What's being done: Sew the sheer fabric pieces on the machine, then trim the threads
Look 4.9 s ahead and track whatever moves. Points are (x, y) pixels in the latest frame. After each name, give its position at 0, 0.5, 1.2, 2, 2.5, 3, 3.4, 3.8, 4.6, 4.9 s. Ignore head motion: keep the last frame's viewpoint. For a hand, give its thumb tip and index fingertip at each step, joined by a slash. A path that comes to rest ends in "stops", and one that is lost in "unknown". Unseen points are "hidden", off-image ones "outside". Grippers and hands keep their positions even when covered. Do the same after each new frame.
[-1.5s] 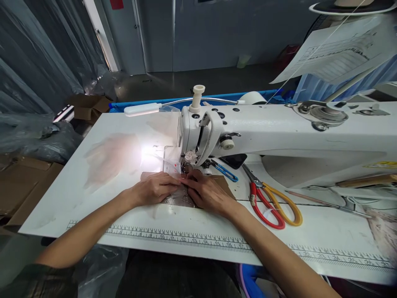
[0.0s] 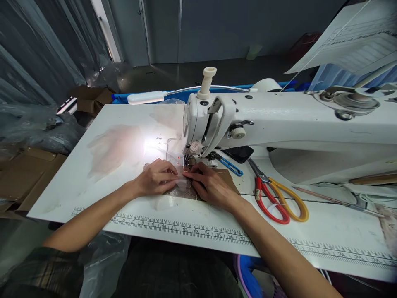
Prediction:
sheer pale pink fabric piece: (178, 174) (179, 175) (179, 174) (178, 170) (177, 168) (177, 169) (178, 167) (178, 165) stops
left hand: (179, 180)/(178, 181) (179, 184)/(179, 187) (178, 186)/(177, 186) (179, 174)/(180, 172) (180, 177)/(182, 169) (180, 179)/(182, 169) (179, 175)/(183, 166) (179, 175)/(184, 164) (181, 175)/(184, 167) (181, 177)/(184, 172)
right hand: (193, 180)/(180, 175) (195, 180)/(181, 174) (199, 183)/(185, 177) (195, 187)/(182, 185) (195, 187)/(182, 182) (195, 187)/(182, 181) (195, 183)/(183, 178) stops

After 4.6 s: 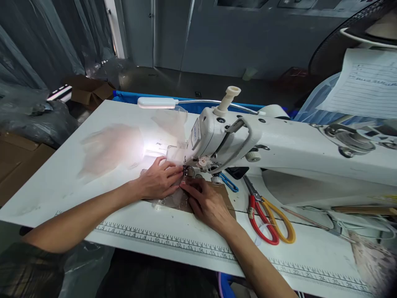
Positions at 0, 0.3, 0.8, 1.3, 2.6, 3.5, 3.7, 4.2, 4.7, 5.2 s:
left hand: (180, 185)/(183, 177) (180, 187)/(182, 182) (183, 183)/(182, 174) (175, 188)/(184, 186) (181, 187)/(182, 190) (178, 193)/(178, 194) (175, 197)/(179, 196) (175, 199)/(177, 198) (175, 202)/(177, 195) (176, 198)/(180, 188)
right hand: (192, 195)/(181, 185) (192, 196)/(181, 184) (192, 191)/(182, 179) (201, 179)/(195, 179) (194, 188)/(183, 179) (195, 189)/(183, 182) (195, 190)/(184, 183) (194, 191)/(182, 185) (194, 191)/(182, 184) (194, 190)/(182, 181)

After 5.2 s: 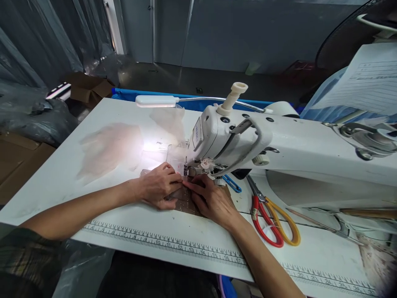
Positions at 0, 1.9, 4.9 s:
sheer pale pink fabric piece: (178, 168) (178, 154) hidden
left hand: (177, 199)/(180, 189) (179, 185)/(186, 170) (171, 208)/(168, 205)
right hand: (195, 191)/(182, 181) (205, 177)/(204, 180) unknown

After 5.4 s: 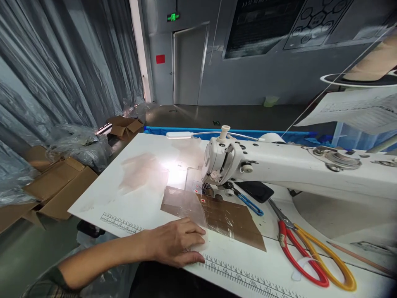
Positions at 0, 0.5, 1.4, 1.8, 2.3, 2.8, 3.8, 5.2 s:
sheer pale pink fabric piece: (188, 201) (189, 202) (192, 202) (192, 200) (196, 204) (193, 204) (187, 198) (195, 199)
left hand: (201, 258)/(202, 241) (184, 187)/(185, 191) (176, 188)/(179, 181) (198, 177)/(196, 180) (196, 204)/(200, 206) (193, 201)/(194, 201) (199, 184)/(194, 182) (190, 215)/(188, 218)

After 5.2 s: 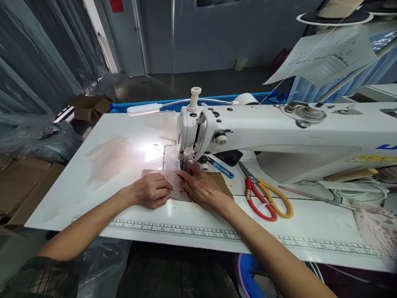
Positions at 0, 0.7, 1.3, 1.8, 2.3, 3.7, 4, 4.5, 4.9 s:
left hand: (169, 193)/(168, 197) (172, 193)/(171, 195) (172, 191)/(172, 194) (172, 192)/(173, 193) (172, 194)/(174, 193) (178, 181)/(177, 171) (179, 176)/(178, 168) stops
right hand: (185, 180)/(177, 173) (188, 182)/(178, 173) (194, 180)/(183, 172) (191, 190)/(178, 185) (192, 190)/(179, 184) (191, 190)/(179, 183) (191, 187)/(180, 180) stops

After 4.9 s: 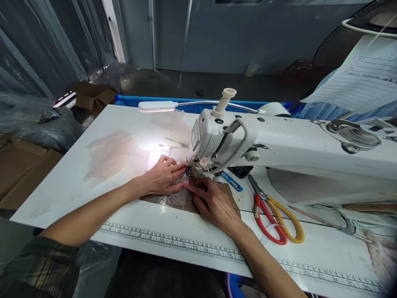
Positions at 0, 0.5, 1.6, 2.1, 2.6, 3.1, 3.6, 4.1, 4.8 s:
sheer pale pink fabric piece: (179, 175) (178, 177) (179, 181) (180, 176) (180, 175) (180, 171) (180, 166) (179, 162) (179, 158)
left hand: (184, 184)/(185, 171) (180, 182)/(180, 175) (172, 209)/(178, 204) (170, 206)/(175, 201) (174, 203)/(179, 193) (177, 196)/(181, 185) (179, 194)/(182, 179) (182, 193)/(185, 172) (182, 193)/(184, 170)
right hand: (195, 194)/(184, 185) (194, 195)/(185, 185) (195, 194)/(185, 184) (195, 193)/(186, 183) (194, 192)/(185, 180) (193, 189)/(186, 178) (193, 190)/(187, 179) (195, 187)/(188, 178) (204, 178)/(207, 182)

